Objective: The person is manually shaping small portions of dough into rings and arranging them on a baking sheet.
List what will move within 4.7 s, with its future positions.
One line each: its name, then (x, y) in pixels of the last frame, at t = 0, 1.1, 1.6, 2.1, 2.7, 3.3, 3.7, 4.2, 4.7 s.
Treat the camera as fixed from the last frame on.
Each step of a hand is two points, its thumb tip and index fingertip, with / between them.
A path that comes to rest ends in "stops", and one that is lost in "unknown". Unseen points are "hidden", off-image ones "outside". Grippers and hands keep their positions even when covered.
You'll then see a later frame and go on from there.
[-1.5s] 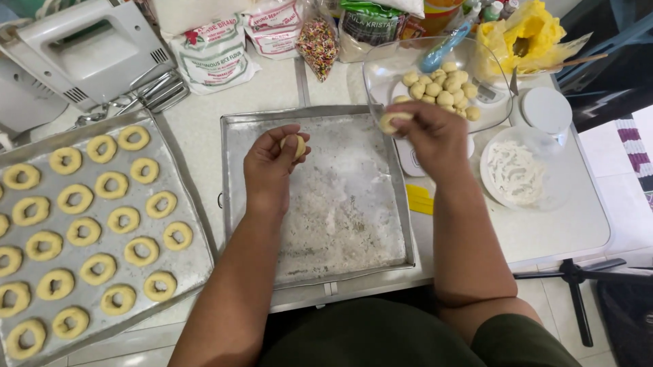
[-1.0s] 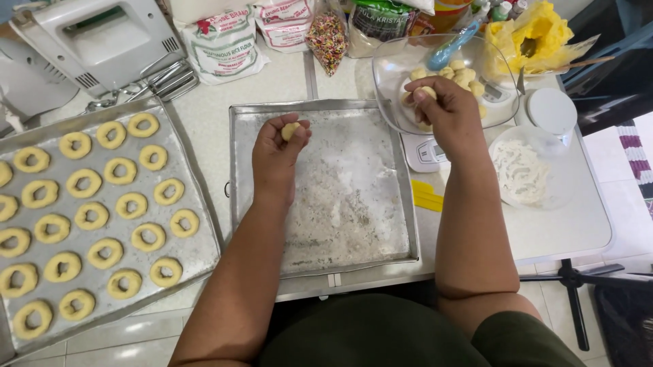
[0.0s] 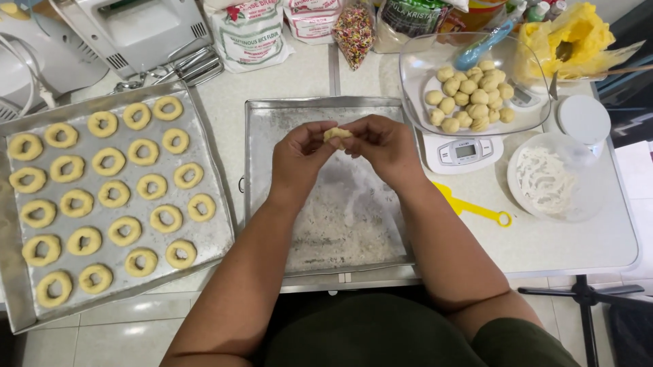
left hand: (338, 137)/(334, 124) (347, 147)/(339, 137) (334, 142)/(342, 133) (340, 138)/(331, 132) (337, 137)/(339, 132) (334, 135)/(329, 124) (341, 148)/(331, 119) (337, 140)/(325, 119) (334, 135)/(337, 127)

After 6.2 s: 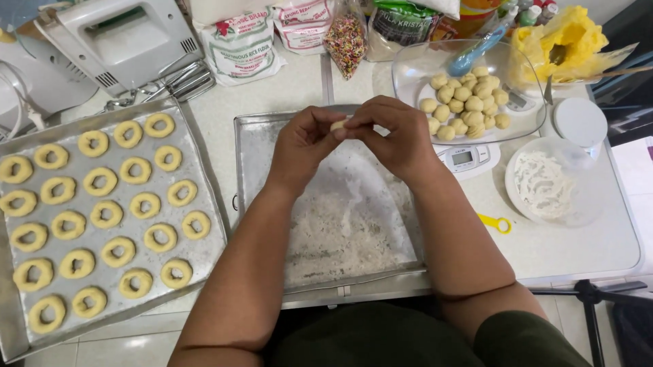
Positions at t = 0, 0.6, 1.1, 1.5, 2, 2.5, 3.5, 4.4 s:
left hand: (347, 128)/(346, 116) (336, 125)/(337, 118) (332, 120)/(339, 116) (332, 122)/(345, 128) (334, 117)/(344, 115) (340, 123)/(339, 108) (354, 131)/(341, 111) (348, 128)/(340, 113)
right hand: (344, 125)/(347, 123) (343, 123)/(342, 126) (339, 128)/(339, 124) (340, 126)/(340, 126) (339, 129)/(338, 120) (358, 107)/(353, 98) (346, 121)/(346, 114) (349, 119)/(347, 116)

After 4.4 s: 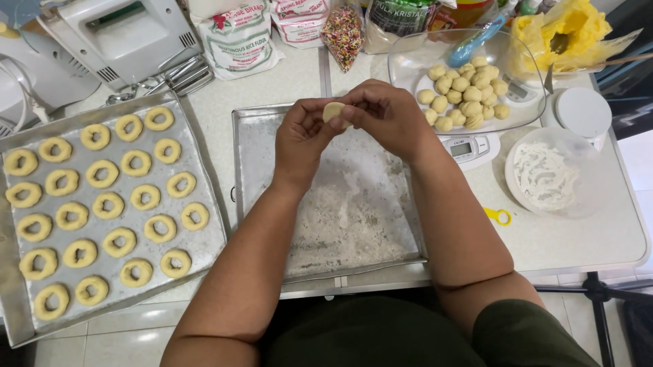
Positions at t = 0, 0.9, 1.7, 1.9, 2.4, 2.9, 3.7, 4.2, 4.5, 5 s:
dough piece shaped into a ring: (336, 114) (333, 115) (334, 114) (338, 112) (334, 116) (335, 116) (346, 125) stops
left hand: (342, 117)/(334, 102) (335, 114)/(334, 114) (334, 111)/(335, 113) (340, 114)/(338, 111) (331, 113)/(331, 116) (329, 113)/(337, 116) (354, 126)/(343, 102) (339, 116)/(348, 125) (335, 114)/(345, 128) (344, 123)/(349, 130)
right hand: (343, 108)/(341, 105) (336, 121)/(333, 89) (337, 124)/(334, 102) (341, 117)/(338, 103) (339, 121)/(342, 116) (342, 122)/(345, 120) (351, 131)/(345, 110) (353, 131)/(343, 86) (348, 130)/(337, 83) (344, 125)/(341, 82)

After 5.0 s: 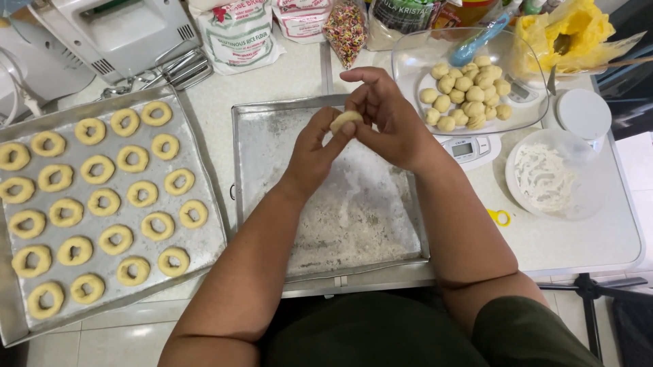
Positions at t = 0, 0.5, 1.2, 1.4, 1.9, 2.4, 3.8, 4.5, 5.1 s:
left hand: (347, 123)/(351, 130) (334, 114)/(338, 138) (344, 118)/(345, 109) (349, 121)/(349, 121) (343, 118)/(347, 126) (344, 117)/(346, 132) (342, 116)/(347, 128) (331, 109)/(332, 103) (337, 115)/(334, 95)
right hand: (346, 124)/(344, 80) (352, 120)/(346, 74) (341, 125)/(342, 70) (344, 123)/(350, 65) (340, 127)/(343, 108) (348, 114)/(343, 103) (346, 113)/(341, 82) (349, 123)/(345, 88) (359, 101)/(354, 84)

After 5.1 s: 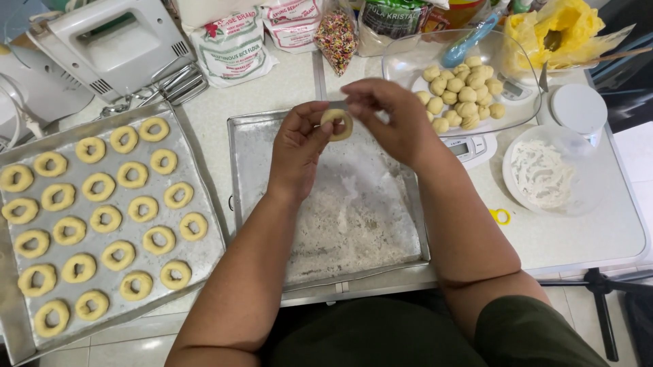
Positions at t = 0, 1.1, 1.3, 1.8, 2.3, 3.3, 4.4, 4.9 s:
left hand: (330, 123)/(326, 104) (333, 122)/(327, 106) (327, 121)/(319, 106) (323, 119)/(316, 103) (321, 118)/(314, 100) (320, 119)/(310, 99) (325, 119)/(317, 100) (327, 121)/(320, 101)
right hand: (349, 109)/(344, 92) (334, 117)/(333, 110) (340, 119)/(335, 107) (338, 124)/(334, 110) (335, 117)/(322, 104) (331, 122)/(330, 108) stops

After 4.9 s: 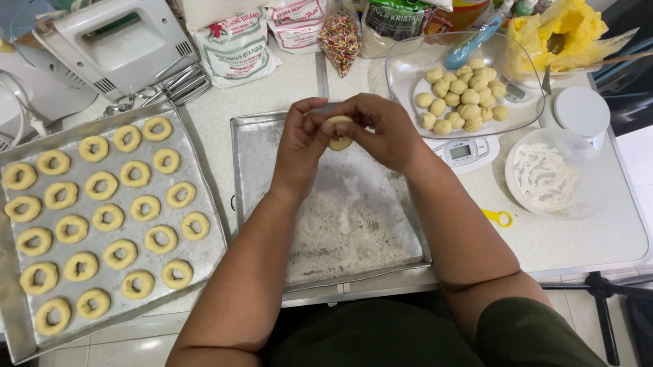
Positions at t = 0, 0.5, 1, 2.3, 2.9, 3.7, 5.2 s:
dough piece shaped into a ring: (339, 133) (343, 131) (347, 126) (349, 123) (342, 127) (345, 118) (202, 252)
left hand: (331, 121)/(324, 101) (332, 124)/(327, 105) (332, 123)/(330, 104) (338, 127)/(328, 101) (333, 123)/(323, 100) (334, 123)/(320, 91) (196, 247)/(207, 239)
right hand: (335, 123)/(332, 111) (332, 125)/(335, 117) (334, 117)/(335, 111) (335, 115)/(337, 107) (335, 124)/(337, 109) (347, 113)/(344, 103) (374, 108)/(369, 91)

